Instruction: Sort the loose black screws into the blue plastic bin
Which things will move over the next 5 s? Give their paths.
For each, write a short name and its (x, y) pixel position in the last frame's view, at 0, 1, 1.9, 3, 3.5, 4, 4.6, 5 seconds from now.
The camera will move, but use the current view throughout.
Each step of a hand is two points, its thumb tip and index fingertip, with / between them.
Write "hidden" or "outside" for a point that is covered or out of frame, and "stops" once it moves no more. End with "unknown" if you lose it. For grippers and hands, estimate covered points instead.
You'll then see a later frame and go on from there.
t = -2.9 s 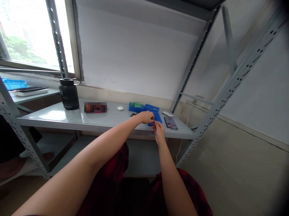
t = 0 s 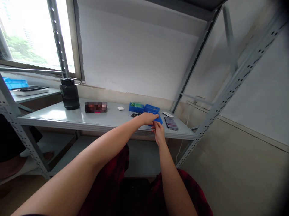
left hand: (153, 123)/(157, 119) (154, 121)/(153, 122) (143, 122)/(144, 121) (148, 124)/(149, 122) unknown
right hand: (154, 121)/(153, 122) (157, 121)/(156, 122) (157, 121)/(157, 118) (153, 124)/(152, 119) (153, 124)/(152, 119) (153, 124)/(152, 119) (154, 121)/(154, 117) (152, 122)/(150, 120)

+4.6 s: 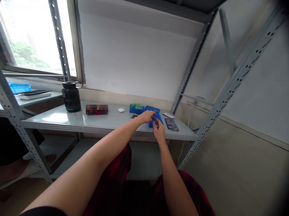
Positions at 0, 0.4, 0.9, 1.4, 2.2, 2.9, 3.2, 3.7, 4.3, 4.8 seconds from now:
left hand: (151, 119)/(155, 117) (150, 122)/(154, 121) (150, 121)/(150, 122) (150, 121)/(150, 122) (151, 121)/(151, 122) (152, 121)/(152, 123) (152, 122)/(151, 123) (152, 122)/(152, 124) stops
right hand: (154, 122)/(154, 118) (152, 123)/(151, 122) (153, 123)/(152, 122) (153, 124)/(152, 122) (153, 124)/(152, 123) (152, 124)/(150, 124) stops

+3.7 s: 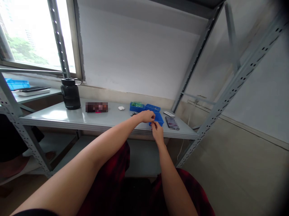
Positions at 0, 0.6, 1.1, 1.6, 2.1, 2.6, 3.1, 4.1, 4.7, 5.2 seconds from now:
left hand: (153, 120)/(153, 122) (154, 121)/(153, 123) (154, 123)/(153, 123) (153, 121)/(152, 121) (154, 120)/(153, 121) (154, 120)/(153, 121) (153, 119)/(153, 120) (161, 121)/(161, 123) (162, 122)/(166, 117) (143, 116)/(146, 115)
right hand: (153, 122)/(150, 123) (153, 122)/(150, 123) (152, 123)/(150, 124) (156, 120)/(154, 120) (158, 120)/(156, 121) (157, 120)/(156, 122) (157, 120)/(156, 121) (160, 120)/(160, 121) (160, 120)/(160, 121) (160, 113)/(160, 114)

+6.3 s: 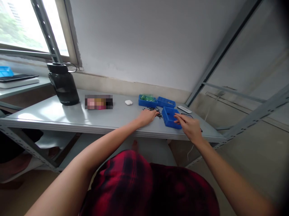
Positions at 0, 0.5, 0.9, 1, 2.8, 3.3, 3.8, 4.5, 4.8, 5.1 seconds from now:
left hand: (158, 114)/(156, 116) (148, 118)/(158, 116) (148, 118)/(156, 118) (149, 119)/(156, 117) (151, 120)/(154, 117) (155, 119)/(158, 116) (161, 113)/(161, 112) (150, 111)/(150, 111) (151, 114)/(153, 114) (151, 114)/(153, 115)
right hand: (178, 117)/(173, 114) (186, 123)/(192, 115) (188, 123)/(191, 117) unknown

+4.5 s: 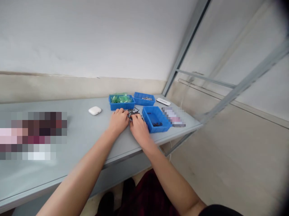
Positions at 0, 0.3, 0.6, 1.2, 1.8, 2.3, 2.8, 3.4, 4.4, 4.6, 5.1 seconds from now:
small bunch of black screws: hidden hidden hidden hidden (133, 117) (132, 117) (135, 115) (152, 122) (157, 127) (156, 128) (156, 126)
left hand: (127, 117)/(127, 116) (129, 121)/(131, 119) (128, 121)/(131, 120) (128, 120)/(132, 120) (130, 120)/(132, 118) (132, 115)/(132, 117) (134, 116)/(135, 117) (152, 128)/(151, 124) (154, 130)/(154, 127) (154, 131)/(156, 128) (152, 126)/(153, 126)
right hand: (133, 121)/(130, 118) (135, 121)/(133, 118) (135, 121)/(131, 119) (135, 121)/(131, 118) (136, 118)/(131, 117) (133, 117)/(131, 114) (136, 114)/(133, 109) (154, 125)/(154, 119) (162, 129)/(159, 129) (160, 130)/(157, 130) (162, 129)/(159, 125)

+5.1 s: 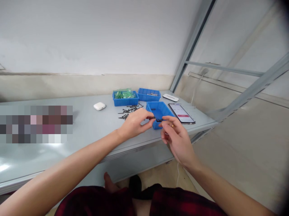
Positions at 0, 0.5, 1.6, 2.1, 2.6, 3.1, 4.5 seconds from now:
left hand: (154, 120)/(155, 120) (156, 125)/(156, 125) (156, 119)/(158, 118) (158, 125)/(157, 124) (158, 126)/(157, 125) (157, 125)/(159, 123) (157, 128)/(158, 122)
right hand: (164, 123)/(162, 119) (159, 126)/(159, 122) (158, 125)/(156, 123) (160, 127)/(160, 122) (160, 125)/(159, 126) (162, 123)/(161, 127) (163, 124)/(163, 124)

